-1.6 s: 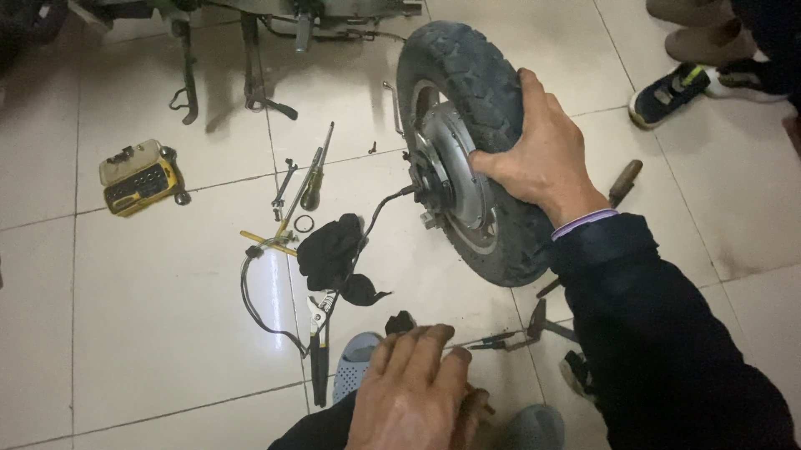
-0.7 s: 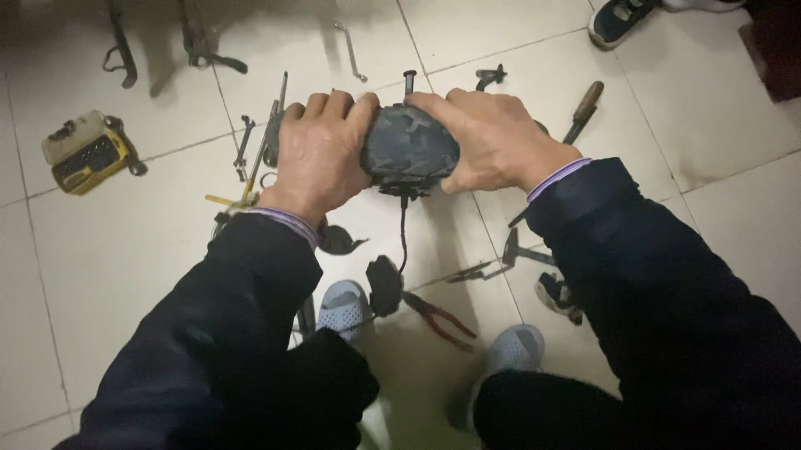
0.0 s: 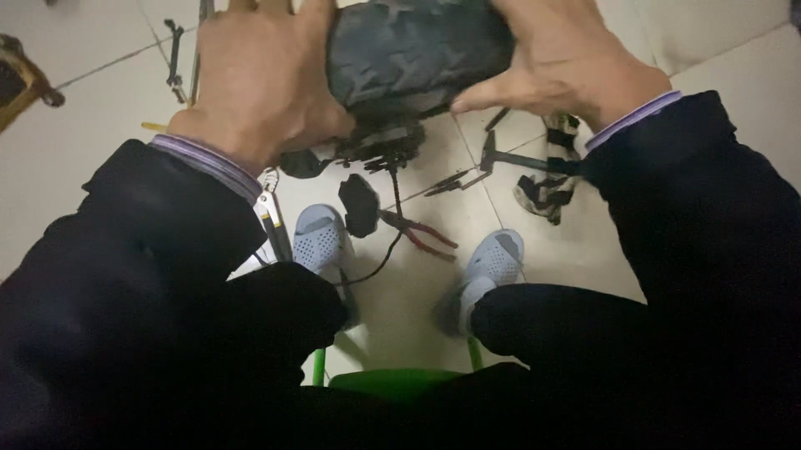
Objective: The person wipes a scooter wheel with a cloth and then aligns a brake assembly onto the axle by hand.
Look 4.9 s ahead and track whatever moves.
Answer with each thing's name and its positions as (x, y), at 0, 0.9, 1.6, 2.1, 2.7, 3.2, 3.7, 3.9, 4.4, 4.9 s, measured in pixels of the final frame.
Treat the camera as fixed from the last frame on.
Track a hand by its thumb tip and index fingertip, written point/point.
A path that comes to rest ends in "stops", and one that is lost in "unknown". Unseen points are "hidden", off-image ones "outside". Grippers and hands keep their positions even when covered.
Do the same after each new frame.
scooter wheel with hub motor: (413, 69) (347, 49) (316, 58) (305, 50) (308, 51) (313, 40) (316, 42) (316, 40) (315, 43) (319, 37)
black and beige striped cloth: (551, 172) (564, 170) (380, 91) (386, 115) (378, 111) (379, 106) (373, 100) (374, 97) (384, 96) (385, 85)
left hand: (352, 119)/outside (310, 86)/outside (317, 108)/(213, 30) (322, 107)/(217, 30) (321, 90)/(215, 16) (330, 90)/(223, 13) (323, 83)/(218, 6) (328, 84)/(221, 8) (326, 78)/outside (325, 80)/(217, 0)
right hand: (460, 108)/outside (544, 200)/(551, 206) (353, 122)/(357, 122) (365, 111)/(377, 89) (362, 110)/(371, 89) (375, 89)/(375, 99) (363, 90)/(366, 91) (363, 75)/(375, 91) (380, 71)/(389, 86) (365, 80)/(381, 89)

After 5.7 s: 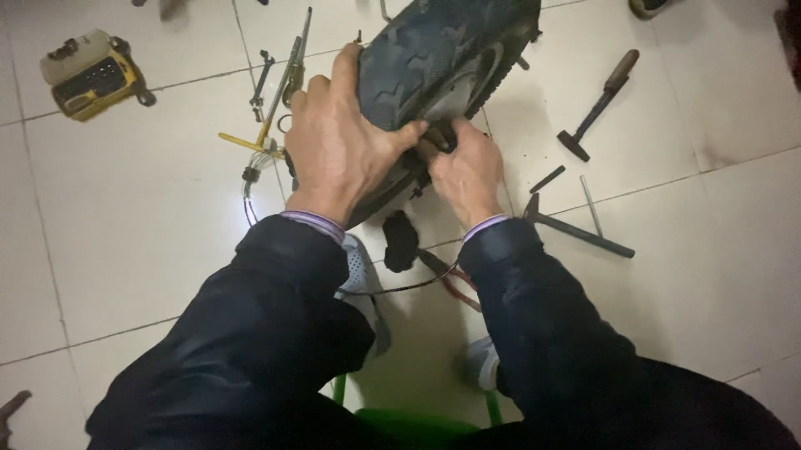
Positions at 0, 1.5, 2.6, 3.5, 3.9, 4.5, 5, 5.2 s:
black and beige striped cloth: (441, 138) (467, 143) (448, 144) (455, 128) (454, 129) (465, 129) (439, 178) (454, 171)
left hand: (423, 121)/(351, 44) (425, 119)/(353, 42) (425, 115)/(358, 41) (431, 114)/(359, 43) (437, 115)/(367, 39) (436, 109)/(363, 36) (440, 110)/(372, 44) (441, 112)/(375, 41)
right hand: (420, 137)/(438, 136) (453, 143)/(462, 139) (432, 164)/(435, 142) (498, 83)/(502, 85) (470, 121)/(479, 115) (525, 79)/(541, 89) (452, 173)/(466, 145) (465, 160)/(479, 150)

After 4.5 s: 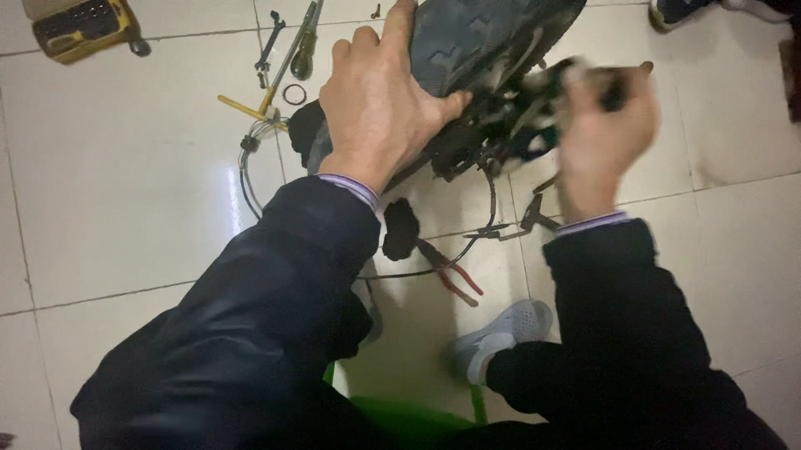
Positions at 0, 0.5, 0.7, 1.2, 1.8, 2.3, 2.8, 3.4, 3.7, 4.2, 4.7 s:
scooter wheel with hub motor: (463, 63) (465, 73) (467, 70) (454, 78) (454, 86) (458, 85) (462, 84) (464, 85) (471, 85) (484, 90) (517, 145)
black and beige striped cloth: (544, 112) (499, 164) (510, 159) (535, 182) (505, 222) stops
left hand: (469, 95)/(406, 5) (474, 96)/(415, 14) (474, 99)/(419, 12) (464, 86)/outside (458, 93)/(399, 9) (461, 99)/(408, 10) (464, 98)/(411, 10) (469, 101)/(412, 11) (471, 106)/(421, 17) (467, 116)/(437, 4) (434, 172)/(485, 66)
right hand: (563, 74)/(578, 87) (474, 164)/(492, 136) (487, 152)/(502, 144) (580, 154)/(580, 158) (538, 162)/(541, 153) (480, 190)/(482, 180) (470, 168)/(469, 170) (475, 165)/(474, 165) (479, 176)/(489, 175) (783, 163)/outside (566, 200)/(621, 93)

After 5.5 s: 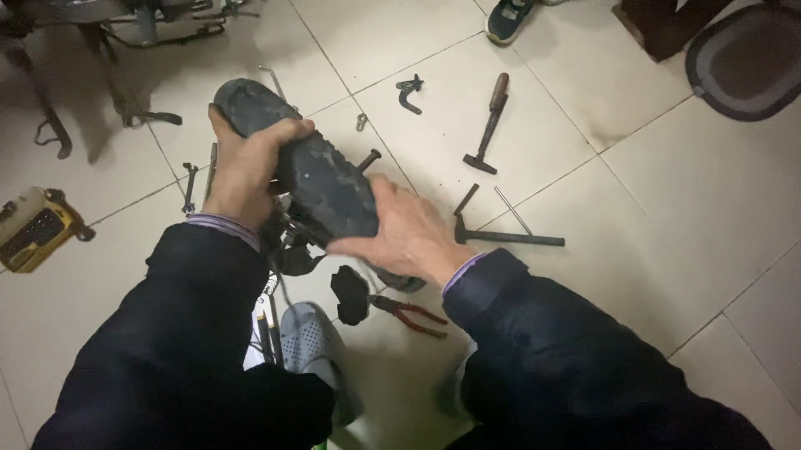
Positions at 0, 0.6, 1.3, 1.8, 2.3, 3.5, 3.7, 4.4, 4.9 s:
scooter wheel with hub motor: (319, 188) (320, 167) (346, 168) (309, 166) (253, 240) (314, 225) (322, 228) (334, 247) (333, 245)
dark metal axle spacer sleeve: (369, 160) (375, 146) (398, 157) (377, 153) (335, 197) (336, 187) (337, 196) (345, 203) (345, 206)
left hand: (315, 129)/(225, 108) (333, 110)/(241, 81) (350, 106)/(277, 64) (306, 119)/(242, 81) (154, 206)/(148, 212) (231, 287)/(250, 278) (228, 295)/(249, 292) (249, 315)/(261, 305) (244, 314)/(256, 304)
right hand: (323, 242)/(366, 183) (312, 224)/(349, 155) (339, 224)/(373, 174) (303, 236)/(325, 166) (381, 229)/(411, 240) (375, 201)/(408, 189) (384, 206)/(422, 187) (342, 212)/(341, 200) (347, 213)/(346, 200)

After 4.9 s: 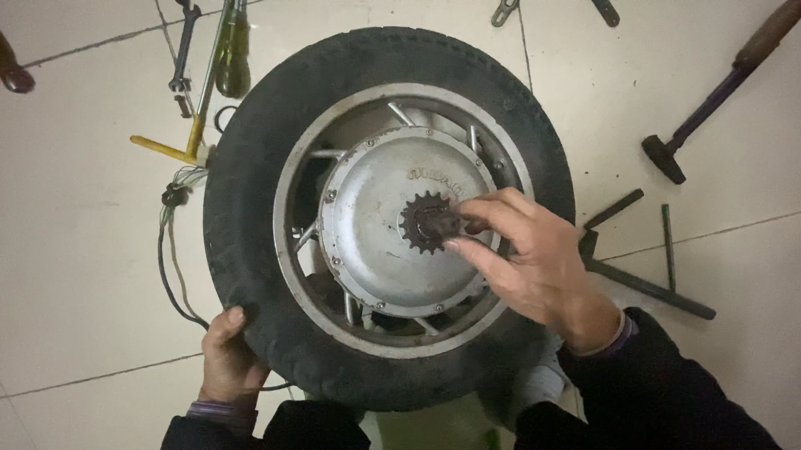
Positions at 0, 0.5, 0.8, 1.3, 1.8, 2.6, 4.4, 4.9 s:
curved metal brake bracket: (606, 11) (606, 11) (606, 11) (606, 11) (606, 11) (606, 11) (593, 60) (583, 57)
dark metal axle spacer sleeve: (451, 225) (448, 219) (449, 219) (455, 222) (546, 119) hidden hidden hidden
left hand: (242, 311)/(264, 276) (238, 305)/(263, 275) (239, 305)/(263, 273) (236, 304)/(262, 274) (234, 303)/(265, 297) (233, 279)/(244, 259) unknown
right hand: (453, 245)/(456, 211) (441, 239)/(442, 193) (436, 238)/(437, 203) (425, 233)/(426, 202) (519, 125)/(514, 107) (521, 45)/(504, 3) (561, 99)/(580, 86) (560, 83)/(589, 55)

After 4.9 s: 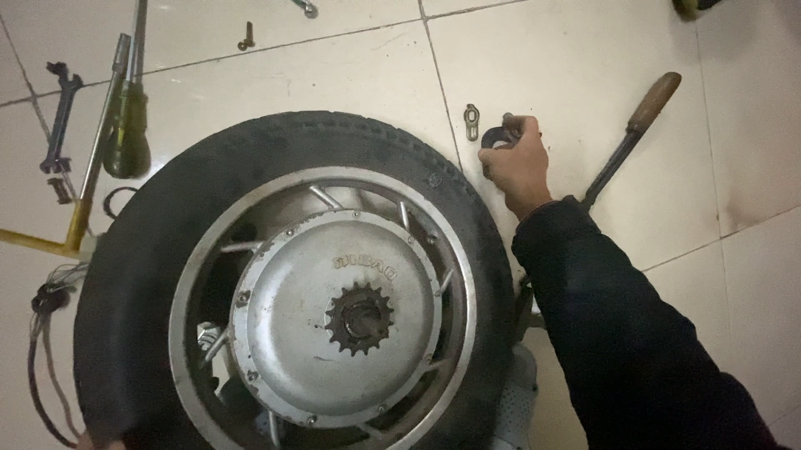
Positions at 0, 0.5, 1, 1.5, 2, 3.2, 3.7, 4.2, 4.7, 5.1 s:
scooter wheel with hub motor: hidden hidden (307, 311) outside outside outside outside outside outside outside
curved metal brake bracket: (503, 132) (502, 128) (556, 300) outside hidden hidden hidden outside outside outside
right hand: (484, 153)/(508, 126) (480, 138)/(502, 115) (554, 297)/(559, 250) outside unknown

